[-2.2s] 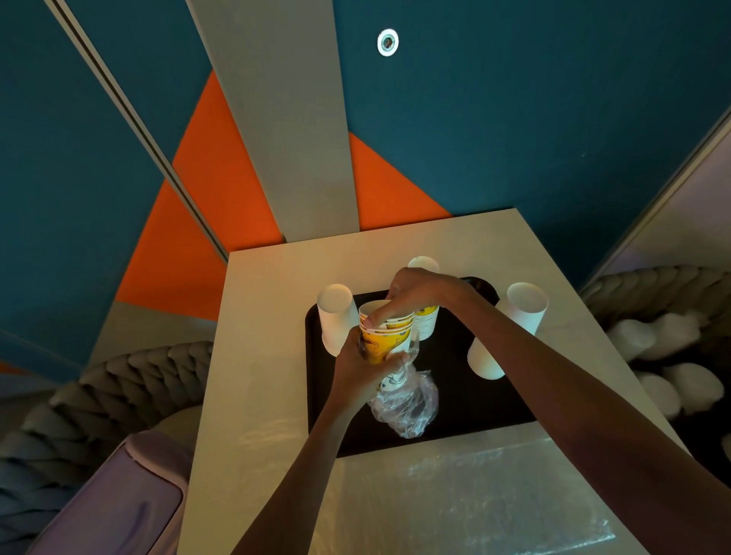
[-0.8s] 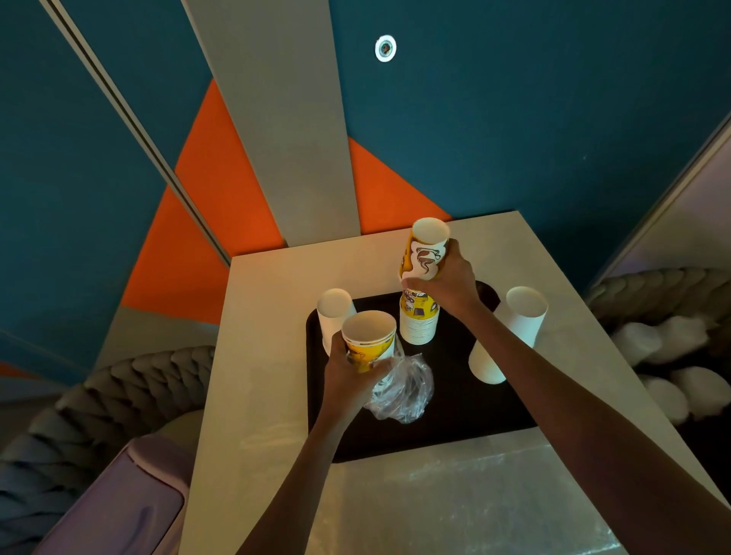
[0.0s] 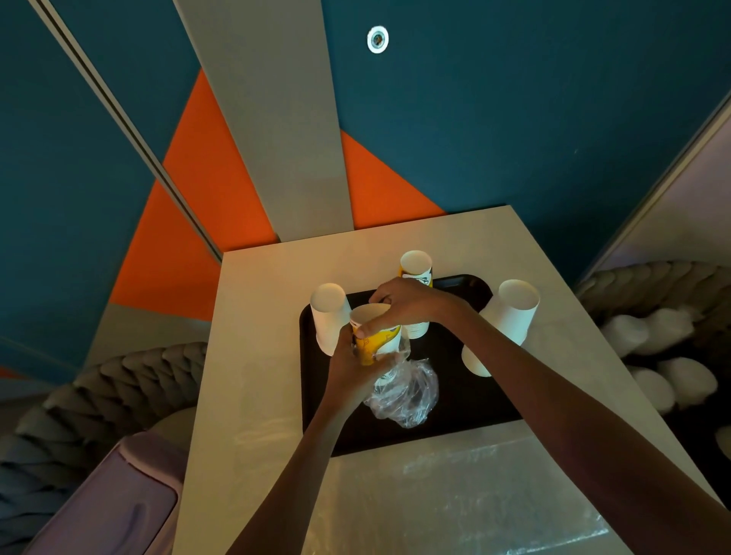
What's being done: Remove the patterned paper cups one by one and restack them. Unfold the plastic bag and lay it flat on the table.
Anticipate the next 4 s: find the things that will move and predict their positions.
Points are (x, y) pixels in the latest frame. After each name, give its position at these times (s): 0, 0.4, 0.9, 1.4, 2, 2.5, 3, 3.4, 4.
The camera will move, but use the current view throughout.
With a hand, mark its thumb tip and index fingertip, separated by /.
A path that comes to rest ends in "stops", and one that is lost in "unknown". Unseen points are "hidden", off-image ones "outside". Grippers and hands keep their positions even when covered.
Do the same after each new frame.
yellow patterned paper cup: (376, 338) (378, 320) (392, 317) (425, 225) (415, 274) stops
clear plastic bag with red print: (403, 391) (396, 388) (390, 387) (389, 386) (385, 387) (385, 379) (382, 392) (370, 405) (382, 404)
left hand: (402, 356)/(372, 323) (393, 354)/(360, 324) (381, 351)/(361, 325) (365, 341)/(359, 331) (360, 342)/(354, 330) (338, 318)/(341, 313) (300, 323)/(320, 335) (315, 334)/(320, 352) (336, 353)/(355, 358)
right hand: (351, 332)/(374, 321) (372, 305)/(384, 296) (398, 325)/(403, 322) (403, 249)/(432, 226) (411, 266)/(452, 233) (384, 325)/(380, 329) (395, 309)/(386, 314) (387, 327)/(397, 313) (416, 341)/(397, 338)

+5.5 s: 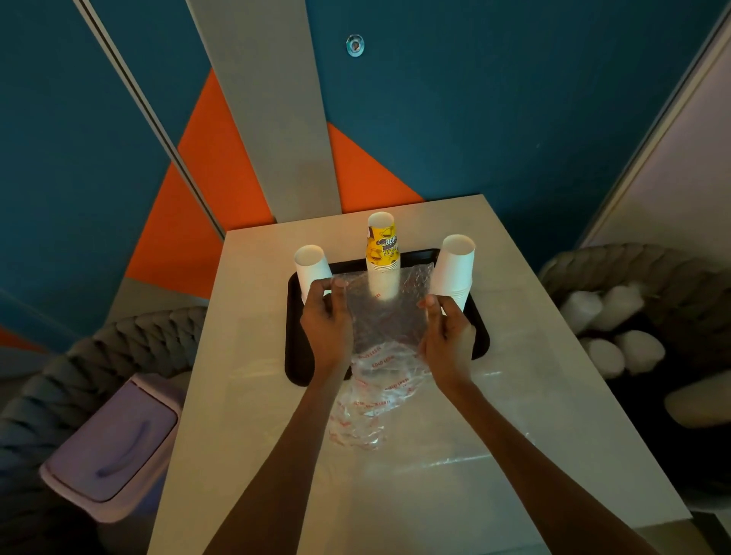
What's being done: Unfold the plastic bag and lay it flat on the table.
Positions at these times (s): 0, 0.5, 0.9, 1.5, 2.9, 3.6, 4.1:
clear plastic bag with red print: (382, 355) (391, 353) (394, 388) (389, 400) (351, 425) (350, 422) (351, 417)
left hand: (335, 282)/(341, 287) (348, 324)/(360, 340) (347, 335)/(364, 341) (339, 364)/(350, 371) (312, 359)/(321, 364) (341, 402)/(336, 408) (329, 421)/(330, 432)
right hand: (432, 297)/(421, 301) (440, 304)/(426, 320) (435, 321)/(429, 321) (428, 323)/(414, 328) (345, 377)/(356, 379) (351, 408)/(369, 414) (359, 401)/(370, 403)

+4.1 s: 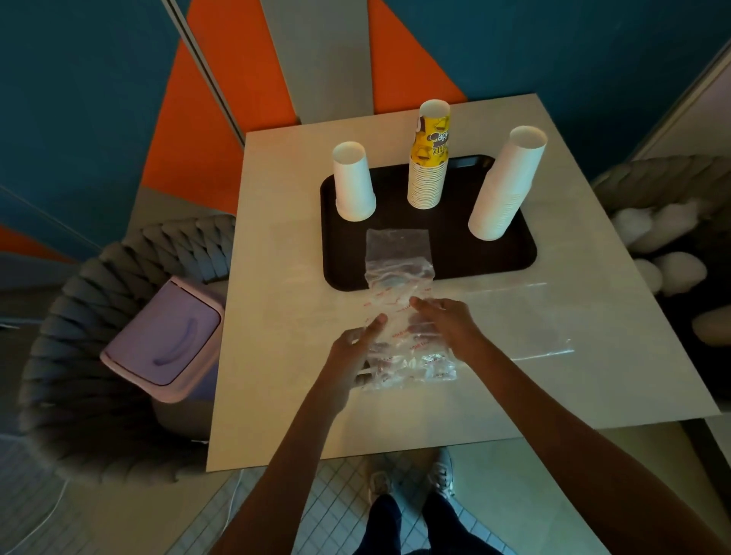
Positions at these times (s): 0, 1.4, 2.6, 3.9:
clear plastic bag with red print: (402, 316) (398, 298) (431, 300) (416, 296)
left hand: (388, 315)/(379, 330) (308, 238)/(309, 243) (311, 234)/(319, 237) (316, 224)/(322, 226)
right hand: (409, 301)/(416, 306) (334, 230)/(327, 215) (395, 186)/(395, 194) (428, 238)/(430, 262)

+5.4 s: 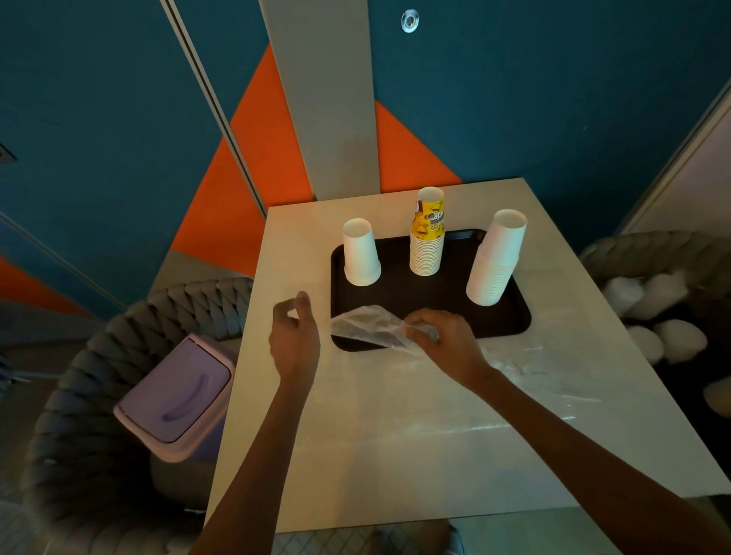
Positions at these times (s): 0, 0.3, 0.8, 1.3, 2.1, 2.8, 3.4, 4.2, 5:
clear plastic bag with red print: (417, 343) (439, 359) (437, 359) (436, 361) (443, 337) (423, 382) (409, 386) (415, 389) (420, 390)
left hand: (299, 293)/(296, 300) (364, 287)/(351, 274) (321, 298)/(330, 303) (314, 296)/(322, 298) (303, 320)/(307, 317) (304, 389)/(311, 407) (298, 399)/(291, 395) (348, 398)/(328, 373) (380, 390)/(366, 369)
right hand: (406, 325)/(404, 321) (401, 319)/(399, 314) (451, 301)/(454, 324) (460, 307)/(472, 338) (471, 329)/(470, 332) (398, 380)/(403, 371) (357, 375)/(367, 373) (364, 390)/(375, 365) (383, 385)/(393, 363)

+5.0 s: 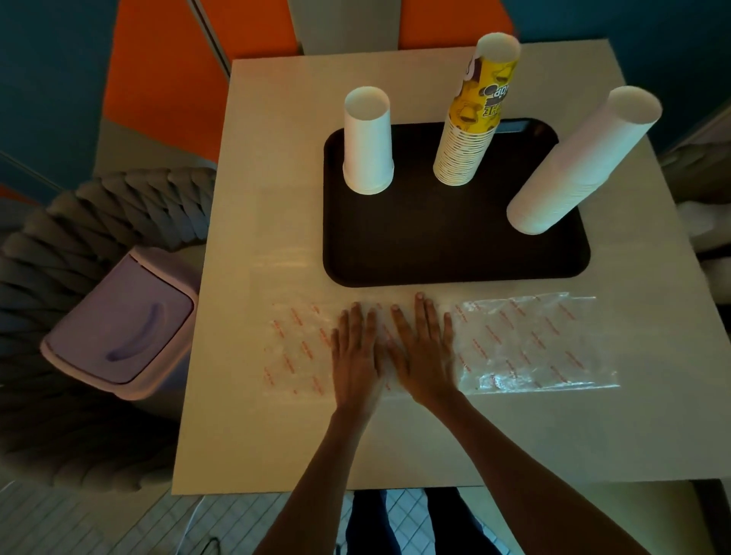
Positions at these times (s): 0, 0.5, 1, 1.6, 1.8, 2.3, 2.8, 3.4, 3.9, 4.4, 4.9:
clear plastic bag with red print: (440, 346) (430, 349) (427, 350) (418, 352) (413, 350) (417, 349) (411, 352) (408, 352) (421, 341) stops
left hand: (387, 338)/(369, 309) (395, 342)/(369, 307) (441, 335)/(422, 306) (491, 341)/(473, 312) (486, 341)/(469, 310) (510, 333)/(482, 305) (519, 334)/(493, 300) (525, 336)/(494, 297) (571, 314)/(561, 291) outside outside
right hand: (391, 331)/(403, 302) (440, 325)/(445, 298) (470, 327)/(466, 300) (502, 328)/(508, 301) (526, 326)/(532, 300) (571, 300)/(566, 291) (565, 310)/(582, 309) (549, 330)/(547, 306) (599, 303)/(588, 296) outside outside

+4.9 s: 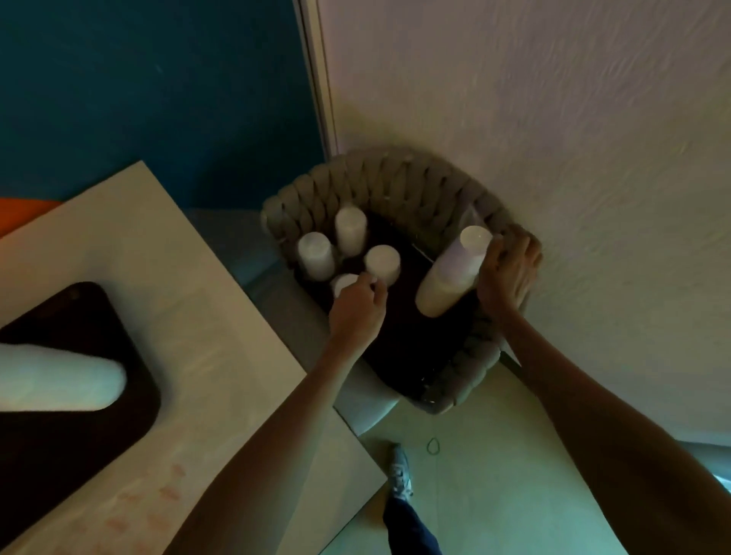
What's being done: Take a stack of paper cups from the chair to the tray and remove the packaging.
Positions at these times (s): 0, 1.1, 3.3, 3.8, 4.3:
tall stack of white cups in plastic sleeve: (453, 271) (393, 296) hidden hidden outside
left hand: (379, 278)/(376, 277) (377, 258)/(351, 271) unknown
right hand: (499, 237)/(507, 240) (450, 271)/(453, 285) unknown

